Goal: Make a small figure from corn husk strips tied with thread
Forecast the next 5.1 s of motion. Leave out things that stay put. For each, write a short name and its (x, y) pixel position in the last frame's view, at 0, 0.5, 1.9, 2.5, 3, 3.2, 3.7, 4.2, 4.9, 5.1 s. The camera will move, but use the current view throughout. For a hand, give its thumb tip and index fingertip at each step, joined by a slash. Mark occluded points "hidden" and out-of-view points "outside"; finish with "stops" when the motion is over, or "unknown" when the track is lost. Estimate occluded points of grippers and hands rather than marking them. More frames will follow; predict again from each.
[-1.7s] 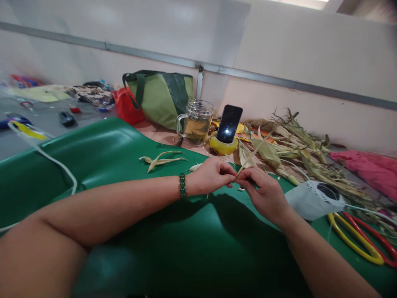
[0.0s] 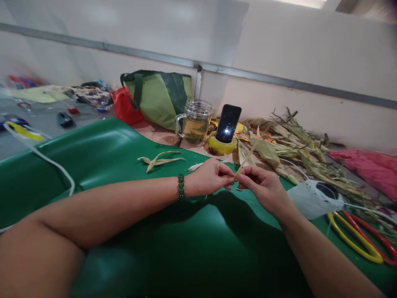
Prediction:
thin corn husk strip: (239, 171) (237, 164) (236, 164) (235, 162) (232, 162) (233, 160) (235, 161) (228, 168) (231, 170) (232, 170)
left hand: (234, 181)/(236, 187) (233, 181)/(233, 186) (232, 171)/(230, 178) (238, 172)/(233, 176) (233, 162)/(230, 169) (244, 171)/(233, 177) (237, 173)/(232, 176) (239, 155)/(231, 160) (243, 173)/(228, 176) (242, 170)/(230, 173)
right hand: (235, 176)/(237, 180) (234, 176)/(236, 174) (235, 176)/(236, 180) (237, 178)/(236, 182) (240, 177)/(239, 182) (238, 178)/(237, 184) (236, 182)/(235, 187) stops

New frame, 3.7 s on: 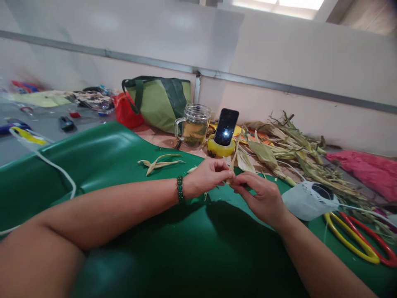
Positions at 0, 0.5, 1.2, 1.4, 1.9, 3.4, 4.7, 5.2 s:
thin corn husk strip: (233, 163) (226, 170) (229, 172) (230, 173) (227, 170) (243, 170) (237, 166) (236, 164)
left hand: (234, 175)/(230, 178) (237, 157)/(229, 163) (240, 175)/(226, 178) (239, 172)/(228, 175) (235, 156)/(225, 161) (240, 183)/(236, 179) (237, 181)/(231, 176) (242, 179)/(230, 176)
right hand: (235, 183)/(233, 189) (233, 186)/(231, 193) (234, 185)/(232, 191) (233, 185)/(233, 191) (231, 187)/(231, 193) (240, 173)/(241, 180) (246, 174)/(247, 174) (236, 178)/(236, 182)

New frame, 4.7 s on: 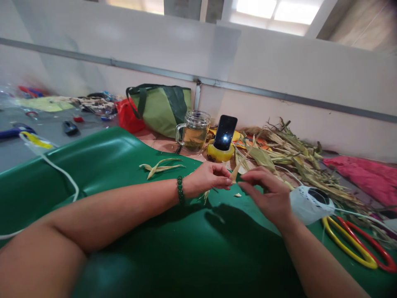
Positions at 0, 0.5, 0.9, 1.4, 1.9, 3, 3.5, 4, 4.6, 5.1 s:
right hand: (244, 178)/(245, 178) (235, 182)/(235, 186) (232, 182)/(234, 183) (234, 182)/(234, 184) (234, 182)/(235, 185) (233, 179)/(235, 184) (233, 181)/(236, 183) (233, 179)/(235, 183) (233, 180)/(233, 174) (234, 177)/(234, 184)

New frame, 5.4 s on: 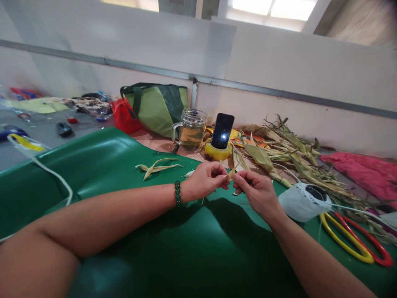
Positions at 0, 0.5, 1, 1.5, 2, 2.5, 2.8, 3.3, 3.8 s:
left hand: (233, 178)/(226, 177) (238, 183)/(227, 181) (236, 182)/(225, 180) (241, 184)/(228, 183) (239, 180)/(227, 182) (237, 179)/(226, 178) (236, 180)/(227, 179) (226, 157)/(219, 161) (238, 182)/(227, 180)
right hand: (232, 175)/(232, 182) (230, 175)/(232, 183) (237, 173)/(238, 179) (230, 177)/(230, 181) (230, 179)/(230, 182) (230, 175)/(232, 183) (228, 179)/(231, 186) (225, 184)/(229, 190) (230, 177)/(231, 183)

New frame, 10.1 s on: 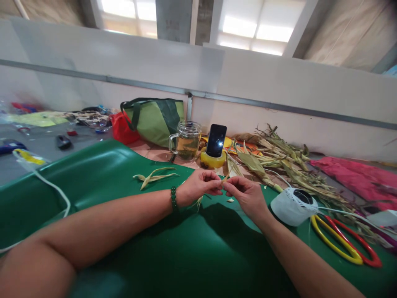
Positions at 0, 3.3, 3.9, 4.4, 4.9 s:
thin corn husk strip: (226, 177) (235, 188) (239, 198) (237, 205) (229, 200)
scissors with yellow and red handles: (334, 236) (312, 290) (279, 263) (281, 266) (359, 256)
left hand: (228, 183)/(220, 184) (232, 189)/(225, 188) (237, 204)/(232, 201) (238, 206)/(232, 203) (233, 189)/(225, 189)
right hand: (222, 182)/(224, 188) outside/(294, 260) (258, 273)/(269, 240) (272, 270)/(275, 248) (352, 256)/(364, 267)

